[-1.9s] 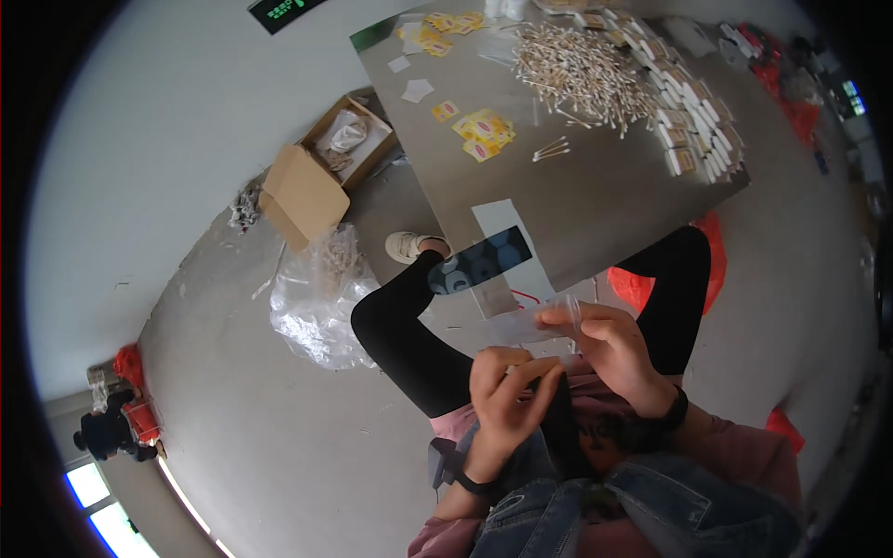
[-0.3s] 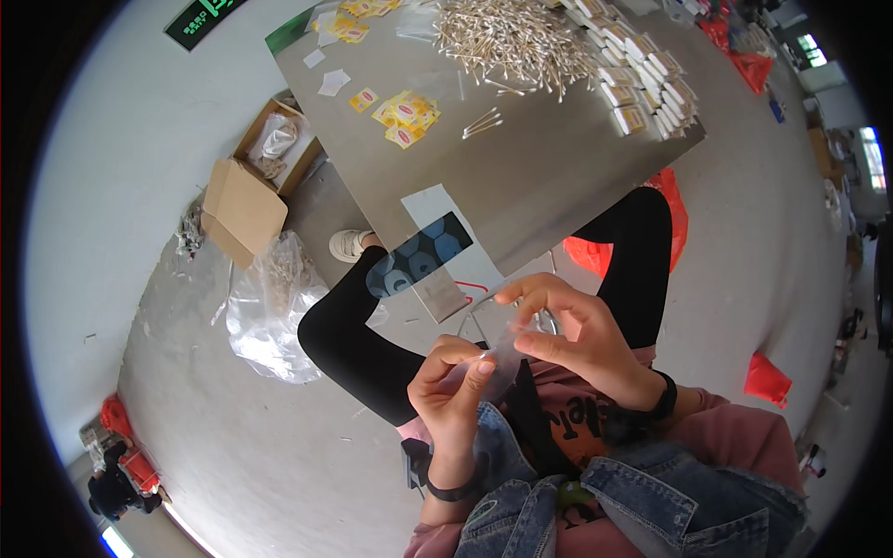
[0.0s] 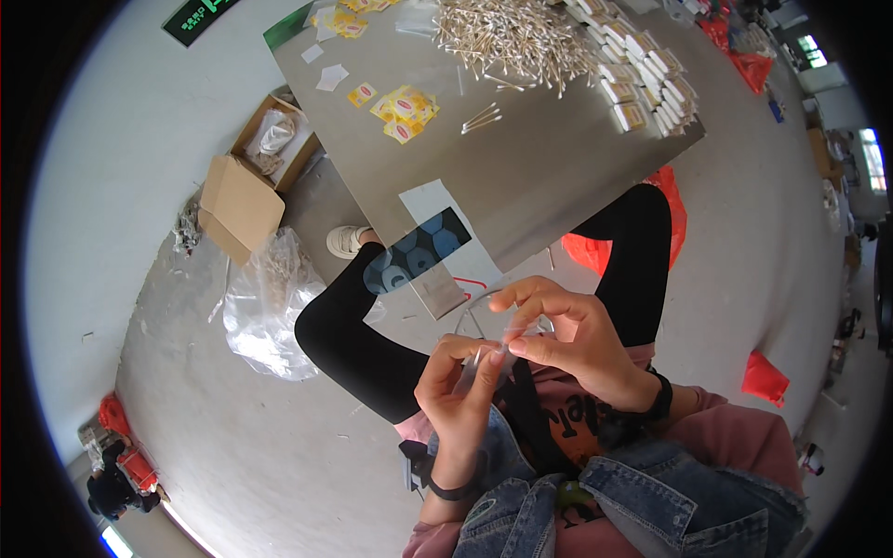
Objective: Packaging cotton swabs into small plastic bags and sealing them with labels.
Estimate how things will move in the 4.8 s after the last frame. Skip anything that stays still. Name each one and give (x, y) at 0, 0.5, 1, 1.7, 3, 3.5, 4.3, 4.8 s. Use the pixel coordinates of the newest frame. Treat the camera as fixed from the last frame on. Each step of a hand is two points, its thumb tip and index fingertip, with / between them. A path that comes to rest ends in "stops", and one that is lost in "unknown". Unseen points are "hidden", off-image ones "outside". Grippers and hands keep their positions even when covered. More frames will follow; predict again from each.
small clear plastic bag: (500, 354) (513, 355) (514, 362) (458, 332) (359, 308) (374, 285) (408, 264) (420, 256)
left hand: (501, 351)/(490, 348) (496, 356)/(492, 348) (495, 356)/(490, 351) (487, 360)/(446, 307) (385, 319)/(350, 288) (397, 299)/(370, 262) (416, 286)/(401, 239) (422, 277)/(407, 239)
right hand: (513, 351)/(511, 341) (512, 354)/(514, 345) (515, 355)/(515, 349) (490, 338)/(478, 328) (453, 350)/(444, 307) (469, 338)/(465, 302) (523, 271)/(525, 249) (484, 135)/(477, 126)

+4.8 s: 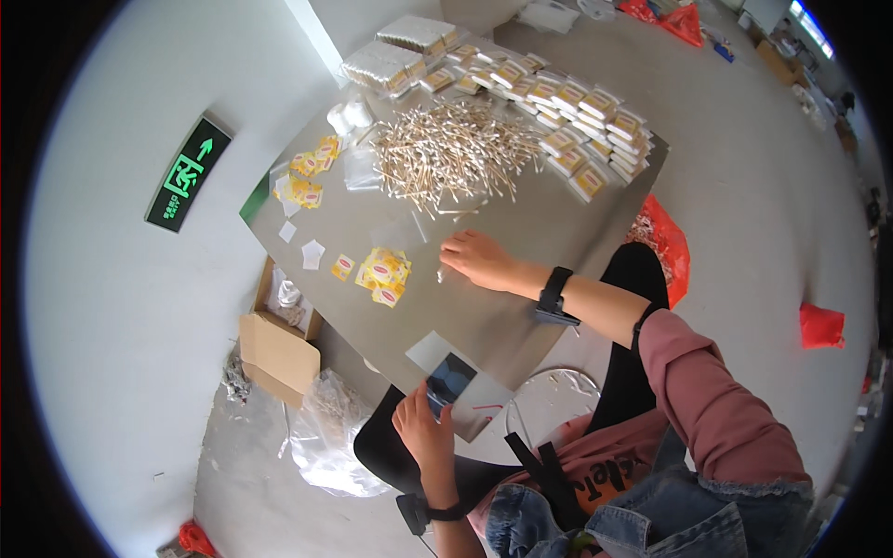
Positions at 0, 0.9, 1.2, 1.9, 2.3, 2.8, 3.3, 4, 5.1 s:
small clear plastic bag: (434, 402) hidden hidden hidden (432, 378) stops
small bunch of cotton swabs: (445, 265) (483, 239) (472, 247) (468, 235) (459, 242) (450, 245) hidden hidden (482, 247)
left hand: (447, 407)/(423, 383) (433, 213)/(423, 208) (454, 263)/(455, 254) (437, 237)/(446, 210) (467, 255)/(466, 240) (409, 253)/(393, 238) (450, 255)/(439, 245) (473, 257)/(465, 248) (469, 274)/(465, 261)
right hand: (456, 267)/(447, 262) (499, 246)/(497, 243) (494, 257)/(493, 254) (490, 256)/(469, 249) (500, 262)/(492, 257) (501, 248)/(478, 233) (473, 255)/(463, 245) (466, 257)/(467, 251) (503, 242)/(493, 238)

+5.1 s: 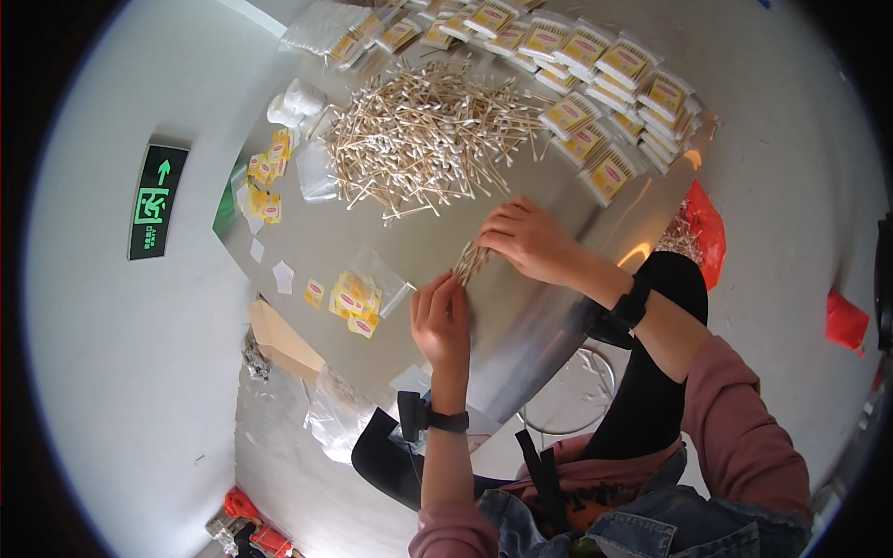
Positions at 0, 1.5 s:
small bunch of cotton swabs: (469, 262) (468, 284)
left hand: (458, 287)/(451, 275) (504, 294)/(451, 266)
right hand: (499, 248)/(485, 244) (492, 268)/(471, 269)

